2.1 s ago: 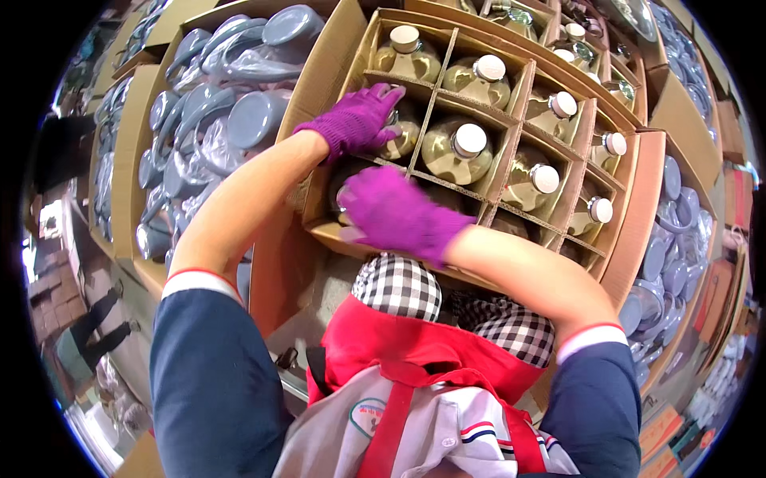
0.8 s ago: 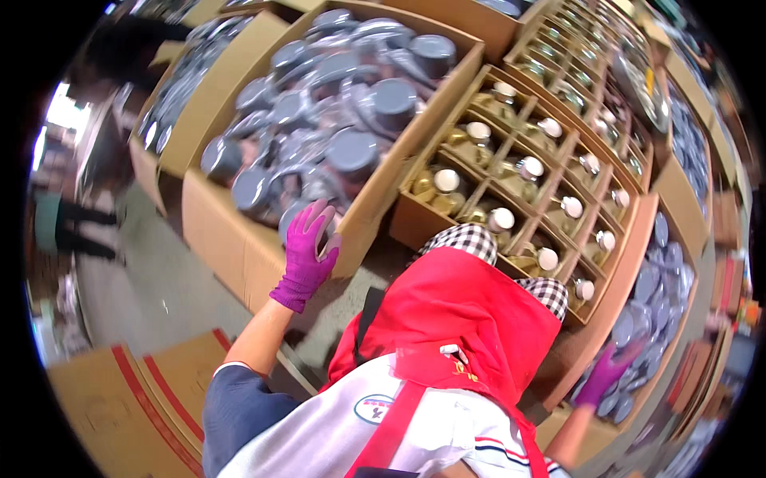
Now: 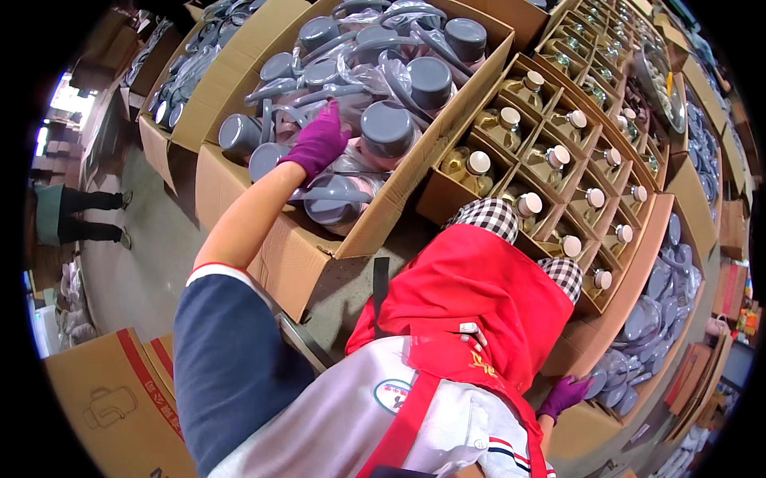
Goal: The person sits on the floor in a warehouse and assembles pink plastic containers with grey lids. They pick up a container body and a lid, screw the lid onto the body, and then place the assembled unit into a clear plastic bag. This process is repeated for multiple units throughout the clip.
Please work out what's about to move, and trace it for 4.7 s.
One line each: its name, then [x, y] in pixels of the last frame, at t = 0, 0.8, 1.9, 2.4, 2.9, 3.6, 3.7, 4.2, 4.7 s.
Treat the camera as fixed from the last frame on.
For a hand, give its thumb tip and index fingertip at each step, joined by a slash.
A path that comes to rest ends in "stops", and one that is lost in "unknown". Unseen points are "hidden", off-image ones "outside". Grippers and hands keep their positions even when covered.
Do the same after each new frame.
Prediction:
pink thermos body with grey handle: [329, 134] [338, 147] [568, 338] [560, 347] [561, 329] [581, 297] [578, 239] [584, 280] [584, 280]
grey screw-on lid: hidden hidden [645, 233] [638, 274] [640, 271] [646, 244] [628, 214] [622, 195] [658, 236]
clear plastic bag: [335, 129] [345, 142] [618, 255] [524, 244] [453, 302] stops
silvered glass flask liner: [467, 167] [467, 167] [467, 167] [467, 167] [467, 167] [467, 167] [467, 167] [480, 184] [670, 214]
left hand: [348, 126]/[335, 97] [328, 174]/[326, 146] [460, 418]/[484, 387] [579, 312]/[595, 285] [645, 280]/[676, 224] [650, 257]/[680, 190] [629, 309]/[677, 253] [483, 177]/[488, 156] unknown
right hand: [575, 377]/[592, 375] [567, 365]/[585, 371] [657, 197]/[647, 194] [686, 291]/[667, 244] [683, 273]/[644, 241] [671, 248]/[664, 214] [664, 246]/[672, 216] [634, 212]/[618, 194] [624, 165]/[631, 127]

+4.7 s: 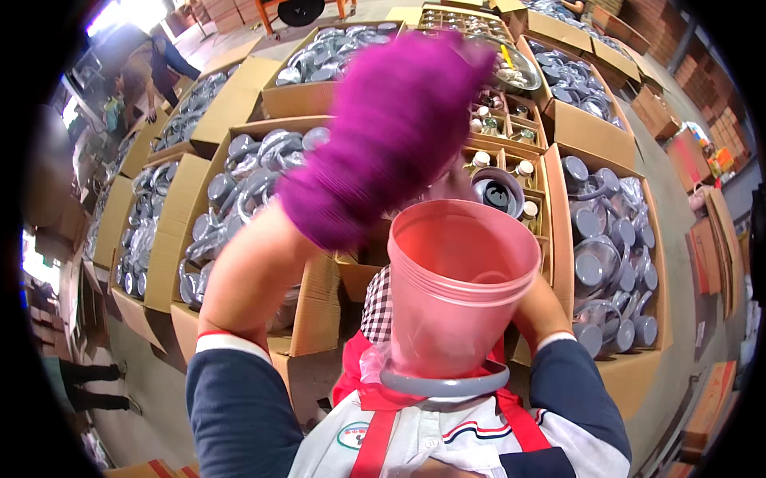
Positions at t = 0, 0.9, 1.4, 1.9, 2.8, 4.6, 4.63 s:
pink thermos body with grey handle: [455, 293] [455, 293] [455, 293] [448, 309] [428, 319] [475, 361] [469, 362]
grey screw-on lid: [496, 195] [476, 200] [544, 146] [465, 226] [408, 221] [559, 320] [555, 320]
silvered glass flask liner: [440, 182] [444, 251] [444, 251] hidden hidden hidden hidden
left hand: [460, 114]/[485, 65] [455, 141]/[447, 123] [484, 192]/[538, 151] [452, 267]/[472, 208] [401, 195]/[401, 155] [573, 453]/[570, 429] [573, 452]/[569, 428]
right hand: [413, 177]/[414, 142] [471, 205]/[479, 181] [512, 140]/[496, 115] [523, 160]/[455, 179] [482, 217]/[478, 187] [613, 360]/[620, 335] [612, 358]/[617, 335]

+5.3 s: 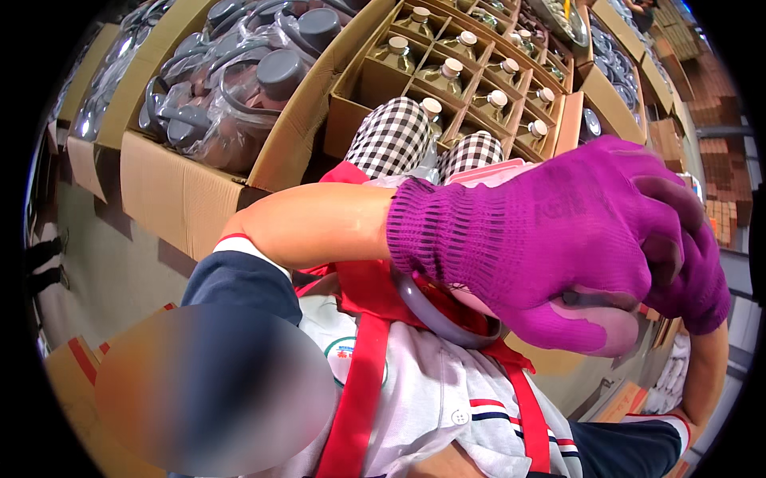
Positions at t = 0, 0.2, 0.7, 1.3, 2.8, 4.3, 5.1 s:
pink thermos body with grey handle: [479, 257] [503, 247] [490, 196] [490, 196] [477, 140] [167, 76] [237, 129]
grey screw-on lid: [604, 293] [616, 249] [599, 230] [599, 230] [518, 78] hidden hidden
clear plastic bag: [401, 179] [401, 179] [478, 51] [523, 36] [500, 81] [177, 76] [228, 122]
pink thermos body with grey handle: [218, 134] [218, 134] [218, 134] [218, 134] [218, 134] [218, 134] [119, 80]
clear plastic bag: [218, 139] [218, 139] hidden hidden hidden hidden [100, 115]
left hand: [606, 335]/[605, 301] [500, 219]/[547, 126] outside outside [388, 151]/[395, 133] [159, 115]/[179, 103] unknown
right hand: [631, 273]/[629, 231] [639, 258]/[635, 219] [559, 38]/[547, 29] [597, 33]/[590, 35] [511, 187]/[507, 165] outside/[219, 37] [353, 79]/[341, 75]

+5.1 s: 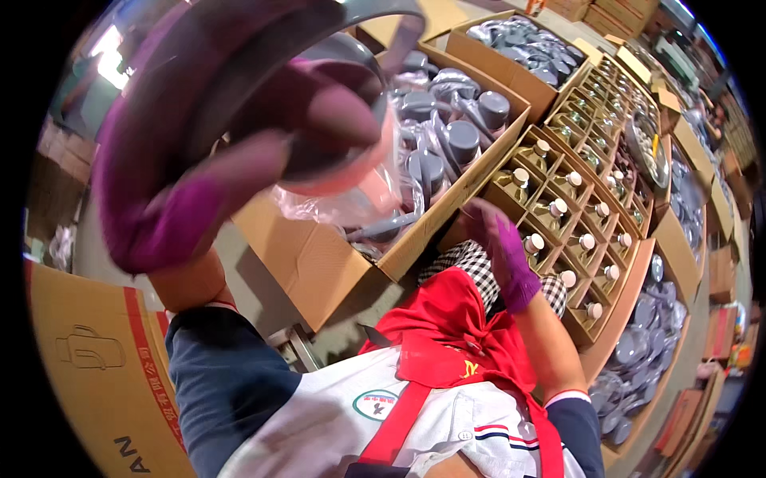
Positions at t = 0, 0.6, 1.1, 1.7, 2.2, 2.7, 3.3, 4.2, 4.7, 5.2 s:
pink thermos body with grey handle: [335, 149] [530, 258] [573, 324] [569, 301] [542, 289] [542, 289] [542, 289] [542, 289] [542, 289] [531, 321]
grey screw-on lid: hidden [564, 167] [630, 262] [627, 256] [625, 235] [582, 248] [613, 246] [686, 239] [638, 209] [626, 258]
clear plastic bag: [341, 197] [538, 225] [604, 165] [524, 272] stops
silvered glass flask liner: [515, 184] [515, 184] [515, 184] [515, 184] [515, 184] [524, 192] [650, 203] [603, 259] [603, 259] hidden
left hand: [302, 148]/[342, 56] [498, 360]/[527, 343] [612, 132]/[622, 140] [630, 218]/[638, 214] [631, 244]/[638, 221] [528, 190]/[533, 171] [669, 161]/[672, 139] [640, 184]/[664, 172] [627, 224]/[638, 188] [621, 285]/[640, 239]
right hand: [488, 212]/[477, 202] [591, 215]/[591, 201] [673, 245]/[651, 229] [665, 268]/[628, 241] [662, 244]/[636, 220] [607, 252]/[615, 250] [636, 221]/[645, 190] [671, 205]/[656, 190] [666, 226]/[639, 206] [663, 251]/[620, 218]

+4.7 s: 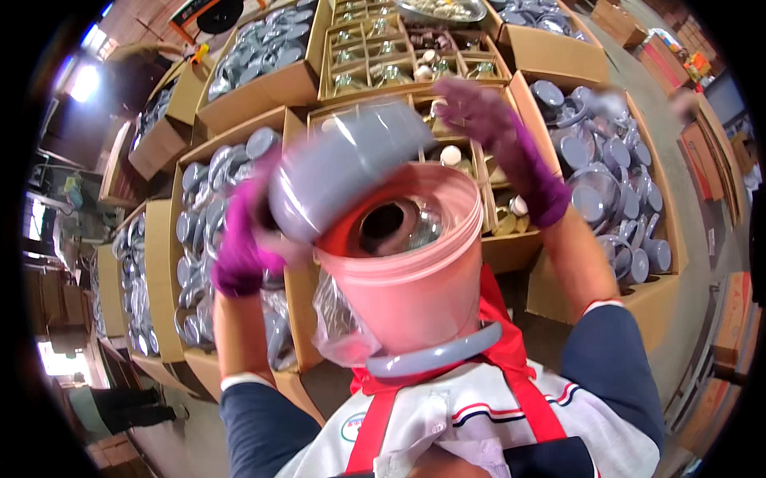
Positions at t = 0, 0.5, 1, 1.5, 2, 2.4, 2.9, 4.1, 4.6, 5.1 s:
pink thermos body with grey handle: [413, 281] [425, 323] [417, 305] [426, 304] [433, 281] [437, 281] [422, 291] [430, 315] [467, 434] [454, 407]
grey screw-on lid: [349, 167] [414, 226] [399, 217] [405, 225] [405, 203] [418, 195] [391, 198] [439, 234] [555, 450] [554, 377]
left hand: [334, 230]/[339, 131] [397, 312]/[400, 186] [360, 246]/[364, 173] [412, 280]/[375, 196] [306, 198]/[360, 179] [308, 194]/[360, 152] [309, 227]/[326, 146] [377, 243]/[418, 215] [553, 455]/[548, 439] [463, 384]/[447, 358]
right hand: [459, 85]/[411, 102] [484, 122]/[395, 152] [481, 152]/[416, 141] [441, 227]/[423, 154] [509, 127]/[430, 146] [492, 108]/[429, 117] [482, 133]/[424, 127] [473, 161]/[441, 163] [613, 336]/[600, 313] [601, 330]/[590, 306]

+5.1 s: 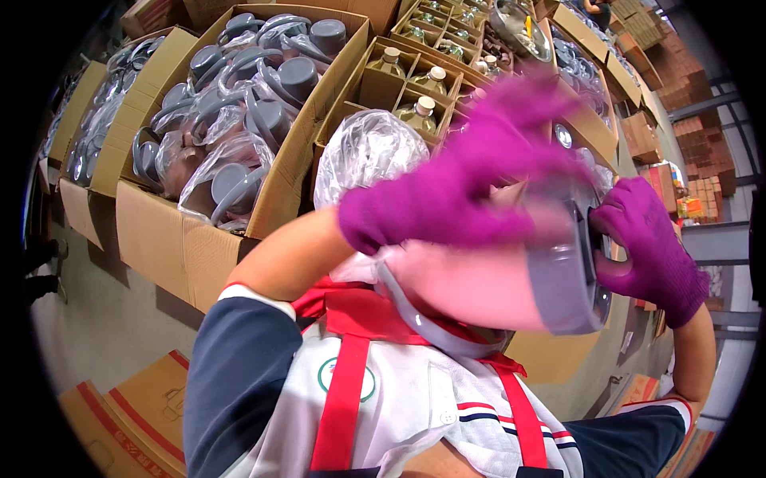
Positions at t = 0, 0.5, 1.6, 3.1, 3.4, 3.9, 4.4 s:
pink thermos body with grey handle: [467, 277] [480, 197] [450, 180] [194, 168] stops
grey screw-on lid: [569, 263] [565, 164] [455, 95] hidden hidden hidden hidden
clear plastic bag: [369, 161] [434, 83] [211, 151] stops
pink thermos with grey lid and handle: [152, 161] [152, 161] [152, 161] [146, 153] [106, 130] [425, 144] [476, 166]
left hand: [537, 203]/[560, 150] outside [392, 243]/[389, 221] [151, 149]/[138, 155] [94, 113]/[96, 105] [324, 286]/[348, 266] [498, 80]/[511, 53]
right hand: [597, 247]/[595, 222] [604, 52]/[578, 38] [413, 324]/[411, 312] [263, 162]/[245, 152] [402, 168]/[393, 146] [516, 46]/[484, 46] [550, 101]/[522, 85]

